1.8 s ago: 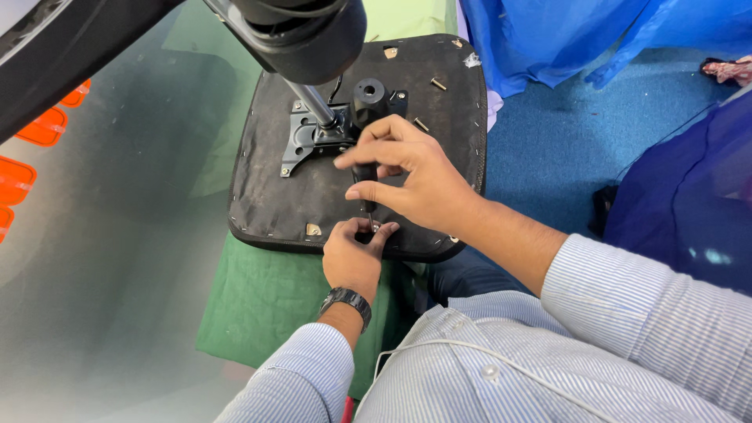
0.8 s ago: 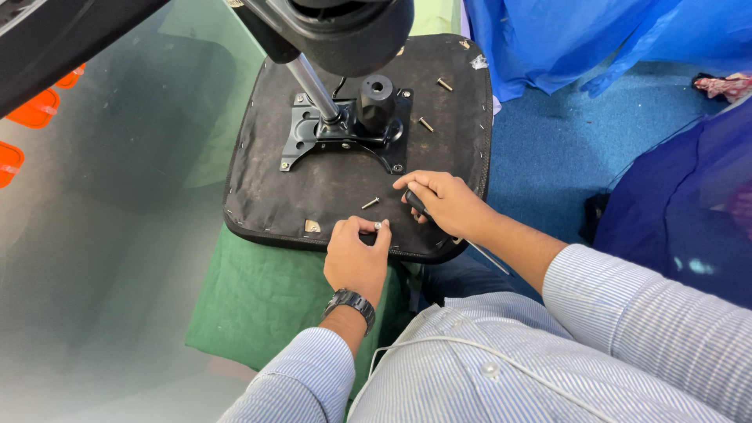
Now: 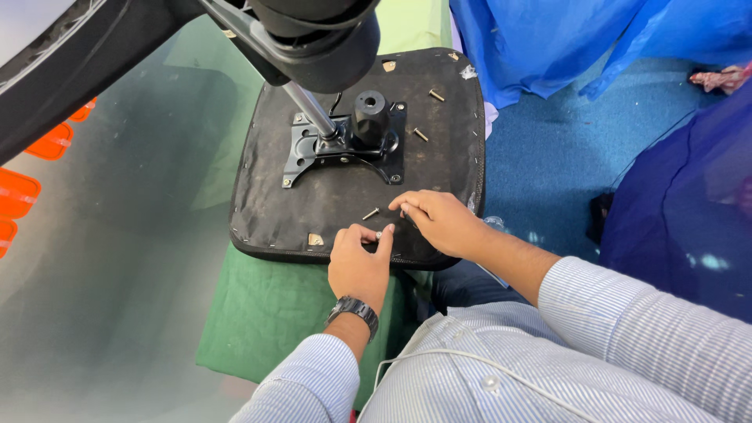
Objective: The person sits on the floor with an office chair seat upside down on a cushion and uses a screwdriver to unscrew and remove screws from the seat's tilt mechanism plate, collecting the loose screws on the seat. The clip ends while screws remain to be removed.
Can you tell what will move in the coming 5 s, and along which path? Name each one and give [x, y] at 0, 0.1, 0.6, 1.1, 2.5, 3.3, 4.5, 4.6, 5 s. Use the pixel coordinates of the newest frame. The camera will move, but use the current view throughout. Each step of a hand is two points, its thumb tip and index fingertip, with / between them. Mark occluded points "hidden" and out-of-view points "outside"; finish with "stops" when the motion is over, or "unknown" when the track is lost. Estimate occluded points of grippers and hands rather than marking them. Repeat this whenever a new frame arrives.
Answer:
black-handled screwdriver: hidden hidden hidden hidden [476, 256] [503, 240] [536, 202] [536, 202] [525, 199]
metal screw: [380, 235] [379, 237] [373, 238] [365, 241] [318, 219] stops
left hand: [391, 226]/[375, 241] [396, 229]/[373, 245] [388, 239]/[383, 235] [402, 236]/[370, 226] [327, 203]/[320, 201] [278, 224]/[275, 260] [322, 231]/[317, 260] [322, 231]/[316, 261] [320, 228]/[304, 259]
right hand: [406, 208]/[395, 206] [404, 210]/[393, 207] [400, 211]/[392, 210] [397, 218]/[389, 215] [413, 200]/[403, 199] [452, 202]/[470, 200] [490, 161]/[517, 141] [488, 161]/[516, 141] [488, 153]/[508, 131]

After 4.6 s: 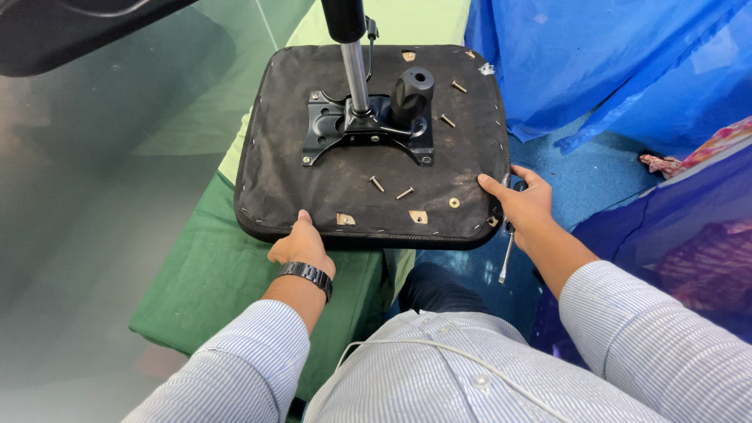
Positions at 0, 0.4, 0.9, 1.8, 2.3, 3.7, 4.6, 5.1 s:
black-handled screwdriver: [513, 226] [510, 220] [427, 199] [362, 190] [354, 188] [343, 193] [350, 191] [354, 193]
left hand: [303, 213]/[286, 245] [303, 210]/[274, 241] [315, 215]/[292, 198] [347, 235]/[340, 222] [347, 236]/[342, 223] [350, 238]/[344, 227] stops
right hand: [481, 179]/[505, 167] [486, 171]/[506, 156] [401, 165]/[390, 147] [363, 183]/[342, 155] [346, 188]/[322, 153] [348, 194]/[322, 160] [345, 202]/[332, 167] [355, 195]/[341, 167]

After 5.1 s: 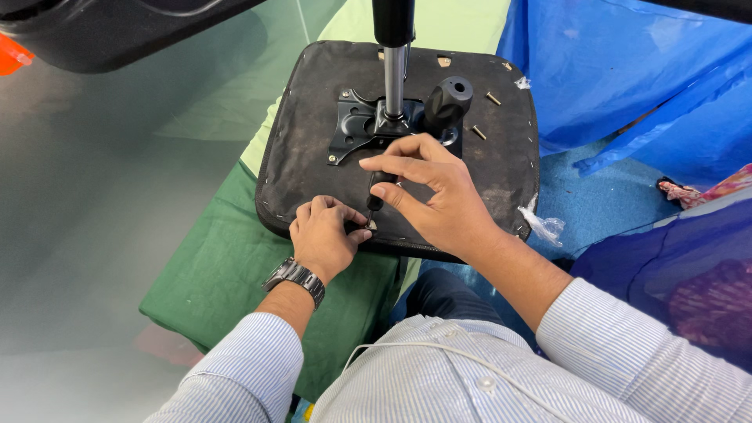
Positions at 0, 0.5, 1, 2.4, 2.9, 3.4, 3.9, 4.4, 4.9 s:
right hand: [379, 193]/[368, 164] [382, 191]/[368, 164] [383, 187]/[366, 157] [395, 181]/[376, 147] [384, 190]/[374, 159] [384, 190]/[373, 162] [391, 181]/[374, 154] [395, 175]/[381, 142] [397, 183]/[381, 145]

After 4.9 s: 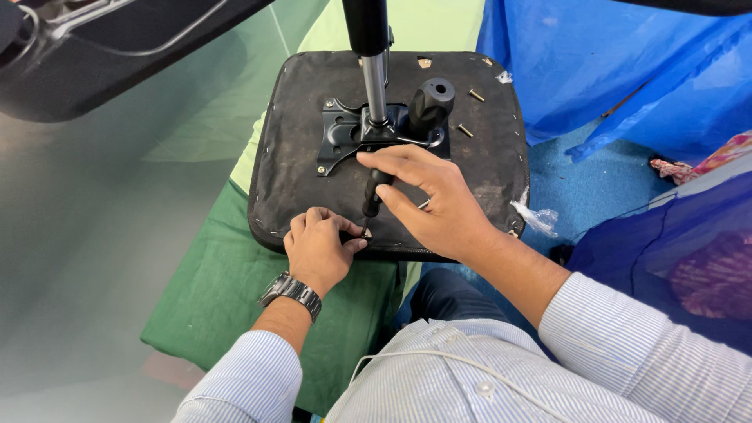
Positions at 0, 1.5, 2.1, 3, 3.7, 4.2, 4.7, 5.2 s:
right hand: [382, 192]/[362, 156] [378, 204]/[361, 175] [378, 202]/[361, 166] [377, 206]/[364, 170] [382, 203]/[362, 171] [379, 209]/[363, 178] [374, 215]/[363, 179] [378, 210]/[366, 173]

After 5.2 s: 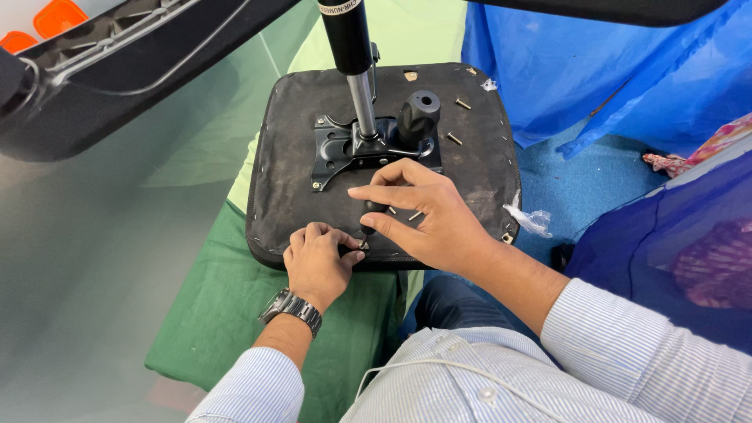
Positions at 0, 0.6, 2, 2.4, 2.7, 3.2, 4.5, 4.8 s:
black-handled screwdriver: [371, 217] [372, 211] [367, 219] [376, 208] [416, 213] [429, 247] stops
left hand: [360, 257]/[353, 248] [359, 256]/[351, 246] [363, 256]/[352, 248] [361, 250]/[350, 250] [358, 245]/[343, 246] [359, 236]/[344, 244] [359, 246]/[346, 246] [364, 234]/[348, 250]
right hand: [369, 225]/[354, 190] [380, 213]/[357, 180] [369, 231]/[350, 203] [380, 205]/[360, 162] [405, 182]/[388, 159] [401, 221]/[385, 214] stops

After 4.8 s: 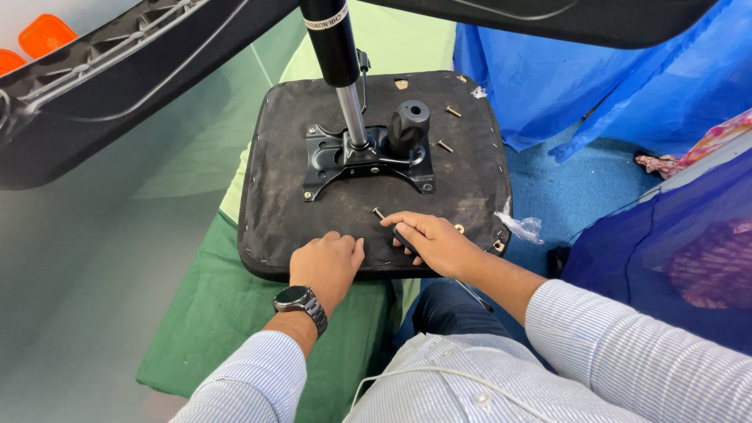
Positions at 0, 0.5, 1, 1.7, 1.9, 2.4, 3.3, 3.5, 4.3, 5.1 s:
black-handled screwdriver: [428, 256] [427, 257] [425, 255] [428, 255] [427, 254] [422, 250] [366, 224] [368, 226] [368, 232] [369, 239]
left hand: [360, 241]/[345, 257] [378, 248]/[343, 260] [352, 259]/[354, 255] [376, 241]/[346, 265] [377, 248]/[344, 261] [353, 259]/[351, 248] [356, 280]/[345, 262] stops
right hand: [399, 227]/[382, 225] [400, 228]/[383, 226] [400, 228]/[384, 226] [401, 228]/[384, 226] [401, 228]/[384, 227] [389, 211]/[375, 203] [357, 217]/[362, 186] [357, 220]/[368, 190] [362, 237]/[361, 209] [378, 240]/[361, 215]

